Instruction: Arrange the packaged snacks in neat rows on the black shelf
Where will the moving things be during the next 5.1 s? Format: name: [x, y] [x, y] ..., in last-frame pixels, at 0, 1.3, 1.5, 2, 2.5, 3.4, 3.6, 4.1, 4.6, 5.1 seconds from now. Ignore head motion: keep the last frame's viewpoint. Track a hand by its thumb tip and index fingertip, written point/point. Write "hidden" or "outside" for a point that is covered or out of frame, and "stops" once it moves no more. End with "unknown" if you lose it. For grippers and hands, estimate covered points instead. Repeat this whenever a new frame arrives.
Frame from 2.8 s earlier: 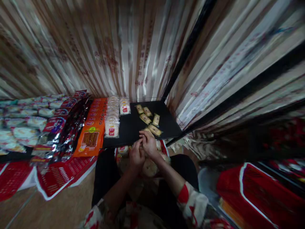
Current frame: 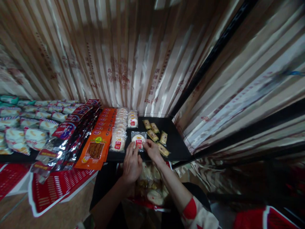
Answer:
white rice cracker packet with red label: [139, 141] [133, 125] stops
white rice cracker packet with red label: hidden hidden hidden hidden hidden [150, 193] [151, 191] [146, 189] [144, 190] [142, 172]
left hand: [137, 156]/[139, 145] [136, 139]/[136, 130] [137, 139]/[137, 131] [151, 189]/[155, 180] [149, 199]/[152, 190] [141, 191]/[142, 186] [141, 190]/[142, 187] [139, 195]/[143, 196] [132, 194]/[135, 192] [135, 183]/[139, 172]
right hand: [142, 142]/[141, 143] [138, 128]/[138, 126] [138, 130]/[139, 126] [158, 176]/[153, 170] [162, 192]/[163, 178] [159, 190]/[163, 178] [160, 192]/[160, 182] [159, 185]/[151, 183] [150, 189]/[151, 180] [147, 175]/[149, 170]

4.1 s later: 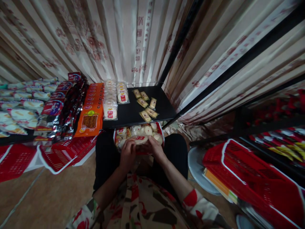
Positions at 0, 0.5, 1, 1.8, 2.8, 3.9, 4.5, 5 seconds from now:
white rice cracker packet with red label: [139, 140] [137, 139] [135, 129] [127, 103] [125, 98] [125, 101] stops
white rice cracker packet with red label: hidden hidden hidden hidden hidden [151, 143] [149, 142] [141, 129]
left hand: [134, 144]/[137, 145] [127, 144]/[131, 143] [129, 138]/[132, 131] [129, 115]/[130, 107] [128, 111]/[128, 103] [149, 148]/[151, 145] [144, 139]/[144, 139] [138, 134]/[134, 129]
right hand: [150, 136]/[144, 138] [142, 138]/[143, 134] [139, 130]/[141, 127] [132, 105]/[131, 103] [130, 103]/[131, 100] [157, 145]/[155, 138] [153, 140]/[150, 139] [150, 137]/[144, 137]

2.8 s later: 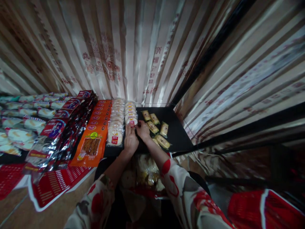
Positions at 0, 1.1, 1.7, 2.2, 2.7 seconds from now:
white rice cracker packet with red label: hidden [160, 185] [160, 192] [150, 175] [142, 161]
left hand: [134, 137]/[134, 127] [157, 190]/[158, 184] [152, 181]/[152, 179] [145, 177]/[139, 165] [137, 164]/[133, 152]
right hand: [137, 126]/[138, 122] [166, 186]/[164, 175] [163, 184]/[159, 182] [160, 185]/[153, 184] [146, 161]/[146, 156]

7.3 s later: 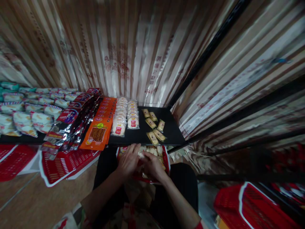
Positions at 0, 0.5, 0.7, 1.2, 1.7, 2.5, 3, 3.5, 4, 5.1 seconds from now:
white rice cracker packet with red label: [141, 155] [135, 132] [134, 129] [134, 128] stops
white rice cracker packet with red label: hidden hidden hidden hidden hidden [152, 154] [153, 154] [160, 161] [145, 154] [133, 130]
left hand: [137, 156]/[139, 148] [134, 147]/[136, 138] [133, 144]/[135, 135] [136, 141]/[134, 132] [136, 139]/[135, 132] [150, 175]/[155, 171] [148, 172]/[153, 171] [150, 166]/[150, 160] [140, 158]/[140, 154] [134, 145]/[134, 137]
right hand: [142, 158]/[139, 154] [138, 134]/[138, 133] [139, 130]/[138, 129] [138, 128]/[139, 127] [139, 129]/[139, 127] [159, 150]/[160, 146] [164, 153]/[161, 151] [166, 162]/[163, 160] [150, 156]/[150, 156] [138, 131]/[138, 128]

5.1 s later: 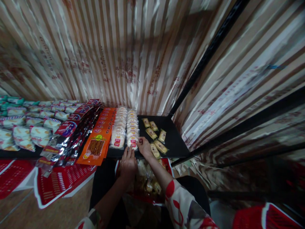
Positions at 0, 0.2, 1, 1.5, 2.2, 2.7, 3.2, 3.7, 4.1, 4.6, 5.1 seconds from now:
white rice cracker packet with red label: hidden hidden hidden hidden [154, 180] [145, 178] [142, 160] [133, 144] stops
left hand: [134, 159]/[134, 150] [133, 157]/[134, 148] [135, 155]/[134, 147] [142, 186]/[146, 180] [144, 183]/[144, 174] [143, 181]/[140, 180] [133, 171]/[132, 166] [131, 161]/[134, 151] [132, 158]/[133, 148] [133, 159]/[134, 148] [135, 178]/[138, 176]
right hand: [138, 142]/[138, 139] [138, 141]/[138, 139] [139, 142]/[140, 137] [152, 176]/[152, 170] [161, 182]/[158, 176] unknown

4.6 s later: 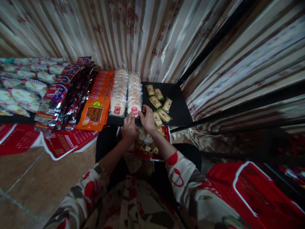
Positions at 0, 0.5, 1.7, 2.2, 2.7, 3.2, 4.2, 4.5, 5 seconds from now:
white rice cracker packet with red label: hidden hidden [152, 137] [144, 130] [138, 122] [135, 116] [135, 110] stops
left hand: [135, 125]/[136, 116] [136, 142]/[139, 140] [142, 138]/[142, 134] [139, 133]/[137, 133] [132, 132]/[132, 124] [134, 128]/[135, 119] [134, 123]/[135, 113] [133, 126]/[135, 116] [137, 142]/[139, 135]
right hand: [140, 111]/[143, 106] [151, 141]/[149, 137] [158, 141]/[157, 133] [149, 135]/[151, 131] [142, 124]/[142, 124] [139, 116]/[140, 114] [139, 111]/[140, 107] [142, 116]/[142, 110] [145, 140]/[143, 132]

